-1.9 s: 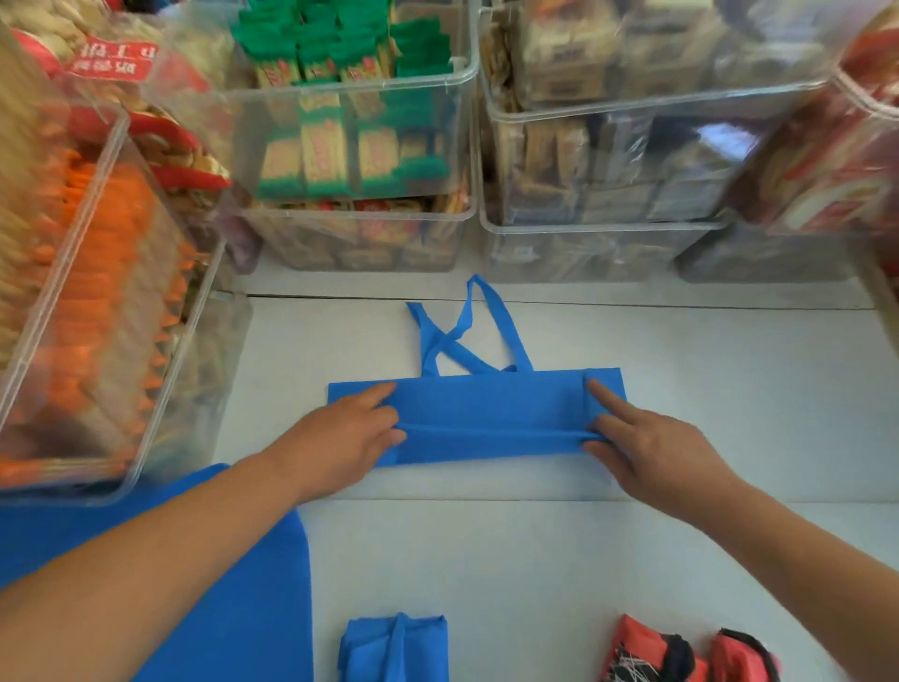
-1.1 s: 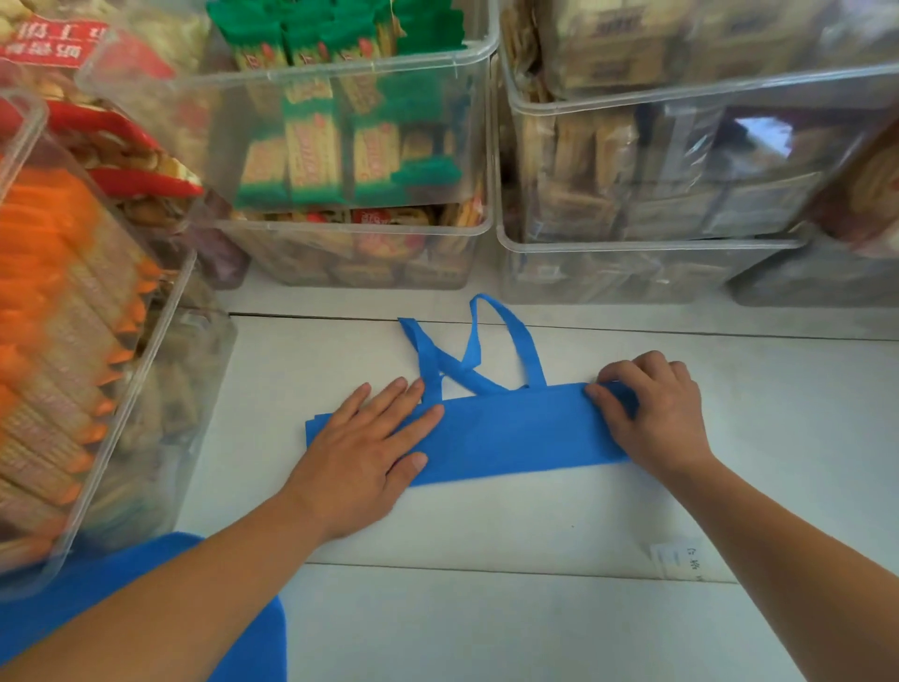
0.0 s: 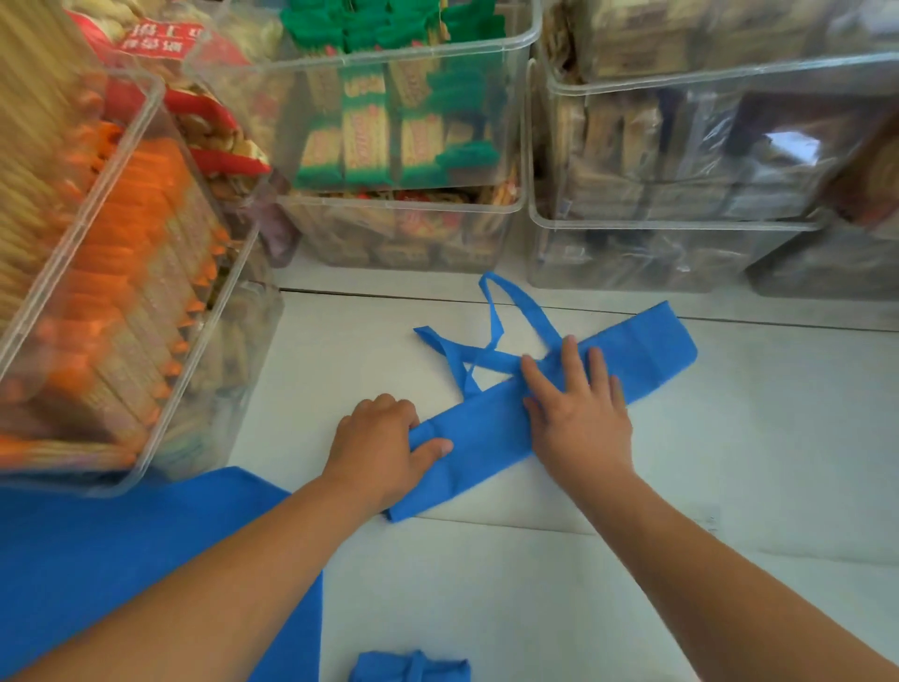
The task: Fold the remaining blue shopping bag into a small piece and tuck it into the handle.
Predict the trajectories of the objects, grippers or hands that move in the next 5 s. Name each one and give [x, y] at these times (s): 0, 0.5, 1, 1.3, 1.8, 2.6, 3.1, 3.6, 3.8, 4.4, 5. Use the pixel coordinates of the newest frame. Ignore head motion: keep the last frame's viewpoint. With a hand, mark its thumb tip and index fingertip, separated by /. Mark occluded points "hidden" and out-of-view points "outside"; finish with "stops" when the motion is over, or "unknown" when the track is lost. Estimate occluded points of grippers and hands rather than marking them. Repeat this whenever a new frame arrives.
blue fabric shopping bag: [517, 415] [533, 473] [571, 454] [538, 427] [541, 425] [551, 432] [548, 434] [543, 421] [550, 428] [555, 435] [538, 428]
left hand: [445, 434]/[409, 433] [459, 494]/[470, 486] [529, 429]/[542, 445] [518, 451]/[508, 423] [535, 451]/[520, 413] [584, 491]/[555, 403] [541, 528]/[557, 466] [520, 482]/[515, 462] [532, 458]/[509, 468] [543, 413]/[529, 386] [534, 425]/[525, 374]
right hand: [526, 397]/[531, 361] [497, 565]/[490, 488] [579, 453]/[603, 427] [550, 390]/[592, 328] [547, 364]/[554, 346] [561, 362]/[558, 347] [557, 368]/[554, 343] [557, 379]/[553, 372] [570, 374]/[550, 390] [547, 403]/[544, 385] [544, 378]/[551, 384]

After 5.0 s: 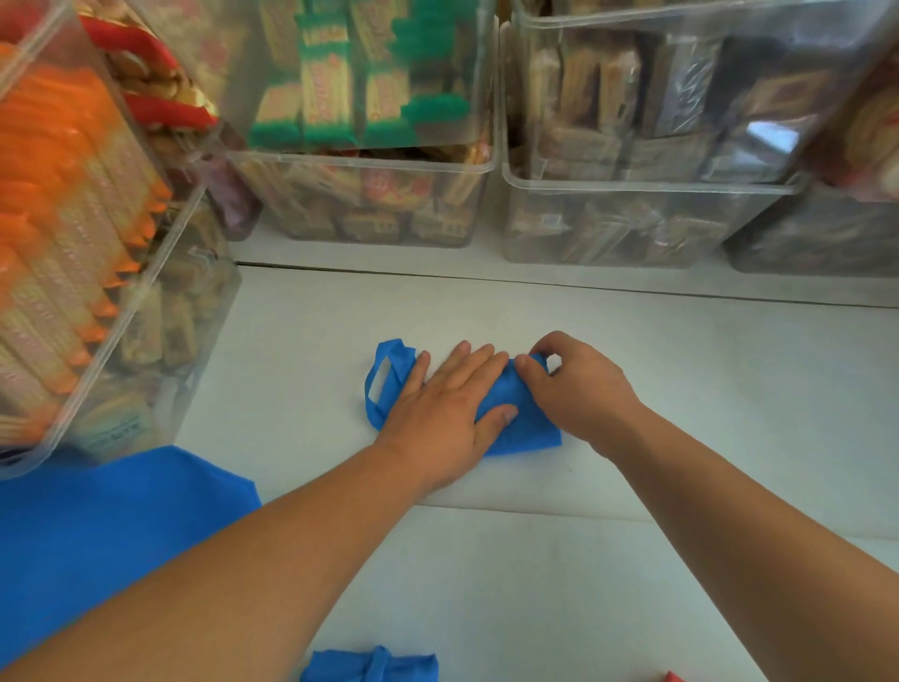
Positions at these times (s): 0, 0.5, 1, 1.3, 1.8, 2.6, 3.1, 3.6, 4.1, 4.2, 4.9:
blue fabric shopping bag: [514, 405] [515, 444] outside hidden hidden hidden hidden outside hidden hidden hidden
left hand: [510, 400]/[501, 349] [513, 457]/[502, 377] outside unknown
right hand: [520, 352]/[528, 359] [521, 405]/[528, 391] outside/[465, 621] unknown

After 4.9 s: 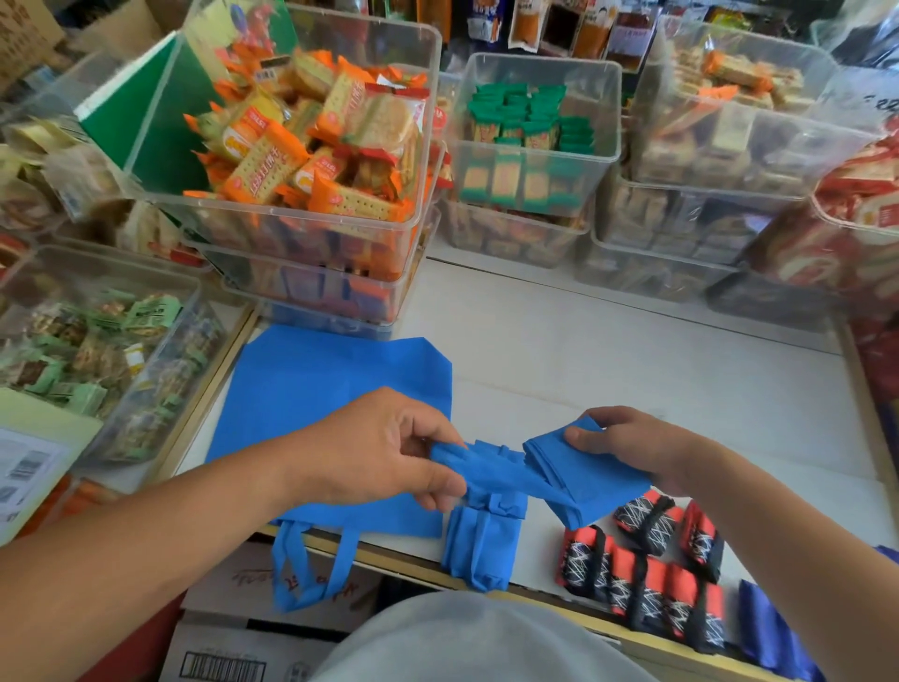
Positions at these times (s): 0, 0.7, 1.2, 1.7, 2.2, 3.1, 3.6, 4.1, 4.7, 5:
blue fabric shopping bag: [584, 472] [556, 496] [530, 469] [534, 476] [622, 490] [597, 485] [574, 446] [568, 423] [567, 415] [568, 422]
left hand: [462, 486]/[469, 469] [506, 423]/[505, 425] [458, 433]/[452, 452] [488, 411]/[489, 429] [559, 446]/[564, 456] [573, 445]/[582, 444] [539, 455]/[523, 439] [548, 438]/[525, 410] [572, 405]/[552, 377] [551, 412]/[540, 381]
right hand: [562, 435]/[564, 440] [529, 452]/[533, 463] [530, 444]/[540, 438] [531, 495]/[519, 459] [630, 490]/[640, 463] [591, 488]/[614, 469] [573, 432]/[589, 414] [563, 414]/[581, 404] [557, 424]/[556, 396] [562, 419]/[556, 389]

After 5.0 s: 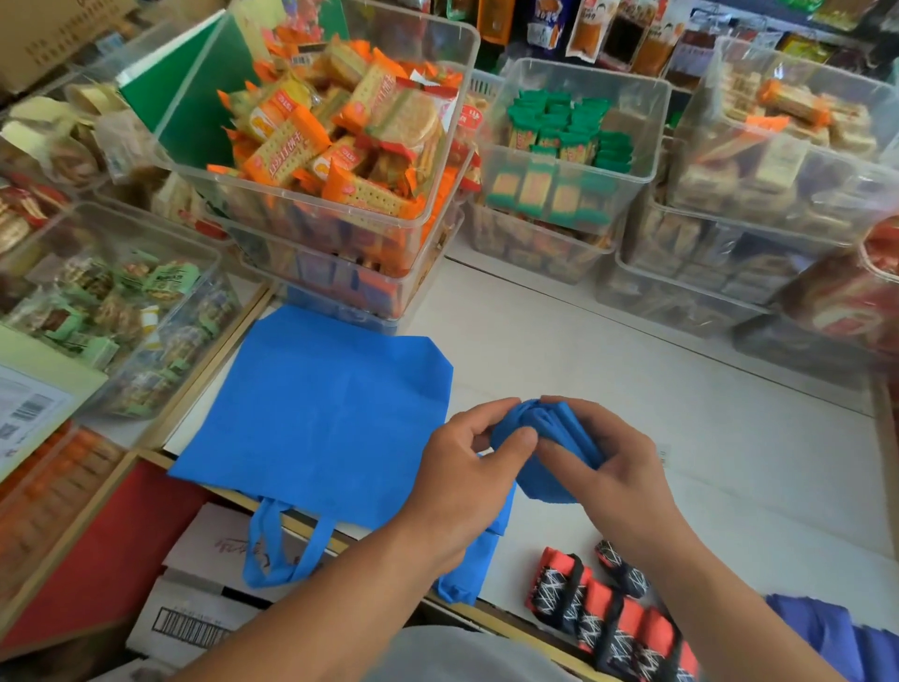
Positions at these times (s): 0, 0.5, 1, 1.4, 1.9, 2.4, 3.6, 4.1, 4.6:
blue fabric shopping bag: [548, 447] [520, 457] [518, 444] [519, 436] [519, 442] [518, 440] [539, 436] [528, 440] [522, 433]
left hand: [532, 434]/[526, 400] [485, 433]/[485, 445] [506, 413]/[517, 413] [507, 417]/[510, 416] [486, 413]/[494, 408] [506, 409]/[505, 402] [508, 420]/[525, 400] [506, 404]/[499, 386] [504, 408]/[498, 388]
right hand: [542, 443]/[539, 411] [511, 440]/[531, 430] [506, 453]/[522, 443] [511, 436]/[528, 432] [505, 447]/[505, 410] [508, 438]/[510, 414] [536, 408]/[546, 399] [526, 406]/[529, 398] [523, 408]/[521, 390]

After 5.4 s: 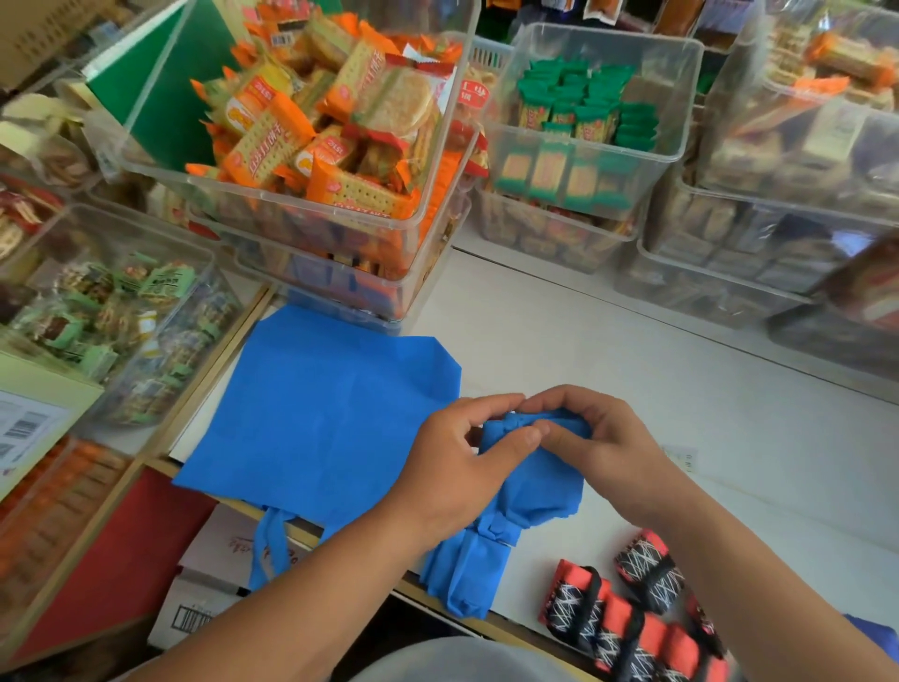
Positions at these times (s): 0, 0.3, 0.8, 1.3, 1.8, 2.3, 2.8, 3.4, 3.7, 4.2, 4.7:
blue fabric shopping bag: [537, 467] [516, 442] [523, 457] [517, 444] [525, 462] [538, 453] [527, 469] [525, 479] [522, 473] [550, 441] [540, 456]
left hand: [537, 428]/[527, 399] [500, 418]/[488, 403] [495, 437]/[508, 416] [483, 417]/[500, 416] [494, 427]/[509, 433] [527, 437]/[520, 446] [508, 436]/[510, 425] [498, 441]/[514, 433] [508, 425]/[509, 424] [525, 430]/[532, 421] [521, 434]/[514, 410]
right hand: [531, 426]/[523, 412] [508, 431]/[529, 381] [527, 427]/[502, 403] [526, 415]/[501, 408] [534, 415]/[511, 403] [551, 416]/[536, 377] [546, 419]/[512, 425] [536, 425]/[511, 446] [541, 424]/[516, 437] [561, 413]/[560, 384] [556, 437]/[548, 422]

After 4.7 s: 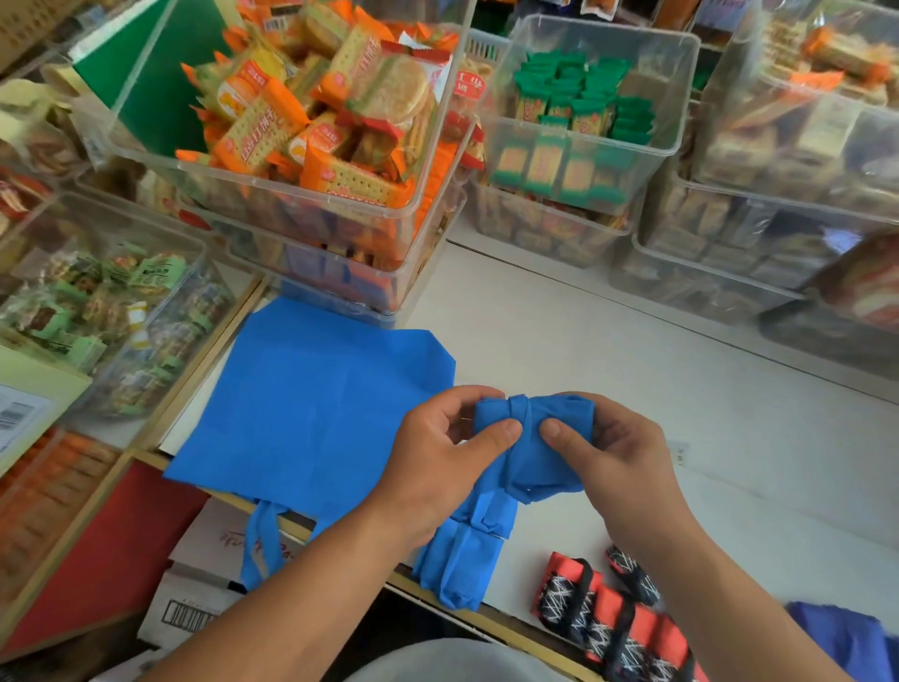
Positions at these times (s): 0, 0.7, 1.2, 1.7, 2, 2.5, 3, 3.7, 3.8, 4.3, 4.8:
blue fabric shopping bag: [534, 446] [533, 462] [533, 429] [535, 433] [537, 424] [516, 428] [501, 419] [490, 421] [490, 421] hidden hidden
blue fabric shopping bag: [317, 412] [317, 412] [317, 412] [317, 412] [317, 412] [317, 412] [317, 412] [298, 394] [284, 395] [410, 442] [675, 479]
left hand: [515, 425]/[508, 401] [522, 442]/[527, 418] [493, 429]/[498, 419] [523, 454]/[521, 427] [535, 452]/[522, 423] [462, 431]/[455, 422] [410, 516]/[388, 461] [333, 430]/[313, 456] [326, 417]/[302, 447] [503, 437]/[509, 434] [638, 351]/[571, 259]
right hand: [550, 428]/[542, 413] [544, 436]/[538, 420] [546, 434]/[544, 414] [552, 432]/[546, 416] [554, 426]/[548, 418] [533, 443]/[534, 439] [489, 436]/[514, 402] [453, 436]/[466, 414] [421, 439]/[423, 421] [508, 403]/[503, 393] [751, 365]/[760, 319]

